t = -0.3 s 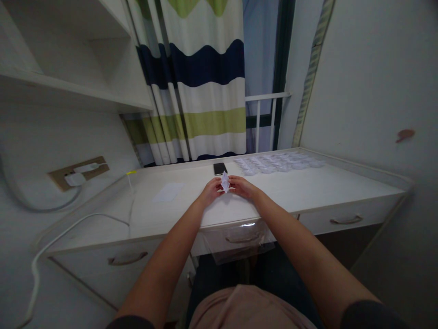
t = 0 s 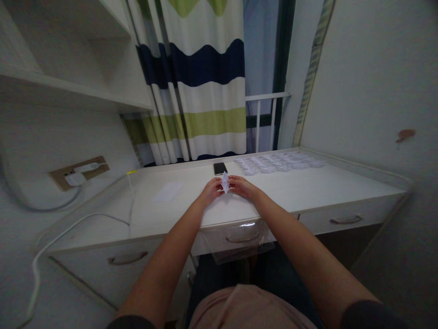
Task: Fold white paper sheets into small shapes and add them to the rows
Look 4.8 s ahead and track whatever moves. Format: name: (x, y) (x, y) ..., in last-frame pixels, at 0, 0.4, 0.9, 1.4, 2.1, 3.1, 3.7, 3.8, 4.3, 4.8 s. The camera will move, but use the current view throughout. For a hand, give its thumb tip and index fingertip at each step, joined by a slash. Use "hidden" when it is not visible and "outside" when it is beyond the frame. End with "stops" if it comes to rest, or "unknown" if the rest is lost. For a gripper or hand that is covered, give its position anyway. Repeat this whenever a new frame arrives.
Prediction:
small folded white paper boat: (225, 183) (225, 184) (224, 184) (229, 180) (252, 177) (254, 176) stops
left hand: (223, 182)/(222, 181) (223, 181)/(221, 181) (223, 180)/(222, 182) (222, 181)/(220, 182) (245, 179)/(244, 178) (246, 175)/(247, 176) (229, 174)/(230, 174) (222, 175)/(223, 175) (179, 191)/(176, 191) (182, 191)/(178, 192)
right hand: (227, 182)/(226, 180) (227, 182)/(226, 180) (229, 176)/(230, 178) (237, 176)/(237, 178) (260, 175)/(261, 174) (264, 174)/(263, 174) (248, 169)/(245, 167) (233, 171)/(230, 170) (197, 190)/(195, 190) (197, 191)/(194, 191)

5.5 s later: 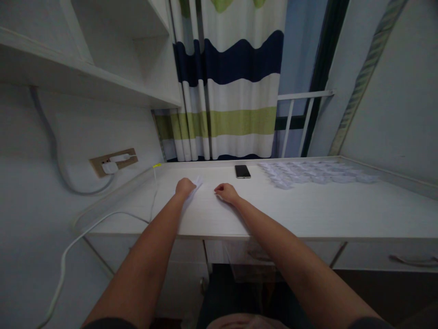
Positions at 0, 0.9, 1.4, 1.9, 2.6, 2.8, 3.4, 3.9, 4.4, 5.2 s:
white paper sheet: (194, 190) (237, 172) (261, 184) (262, 191) (263, 192) (260, 189) (262, 192) (259, 192) stops
left hand: (195, 187)/(193, 188) (222, 167)/(223, 169) (245, 184)/(243, 182) (249, 189)/(246, 187) (248, 190)/(246, 187) (246, 188)/(244, 185) (242, 186)/(244, 184) (247, 188)/(243, 178) (249, 185)/(247, 186) (248, 185)/(246, 186)
right hand: (217, 192)/(214, 192) (240, 177)/(239, 177) (259, 187)/(259, 185) (267, 177)/(268, 177) (269, 175)/(271, 177) (269, 175)/(268, 177) (263, 187)/(259, 185) (258, 186)/(257, 182) (256, 190)/(257, 189) (257, 187)/(258, 190)

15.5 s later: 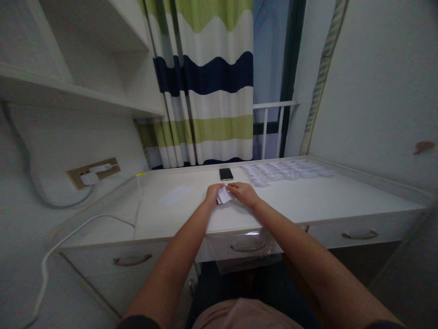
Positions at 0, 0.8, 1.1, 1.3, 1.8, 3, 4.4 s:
left hand: (226, 185)/(225, 186) (228, 184)/(226, 186) (229, 184)/(227, 185) (231, 185)/(227, 180) (233, 192)/(232, 187) (236, 195)/(235, 188) (233, 191)/(231, 185)
right hand: (231, 192)/(224, 189) (230, 190)/(228, 188) (230, 192)/(231, 191) (232, 189)/(234, 187) (233, 187)/(234, 188) (234, 186)/(235, 187) (235, 186)/(237, 190)

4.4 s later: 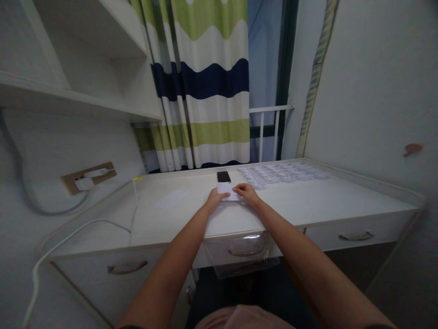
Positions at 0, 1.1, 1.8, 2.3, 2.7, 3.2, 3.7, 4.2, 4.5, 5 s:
white paper sheet: (229, 192) (233, 197) (233, 198) stops
left hand: (230, 194)/(228, 188) (232, 192)/(231, 187) (231, 192)/(233, 189) (232, 189)/(235, 190) (233, 190)/(233, 195) (234, 195)/(233, 199) stops

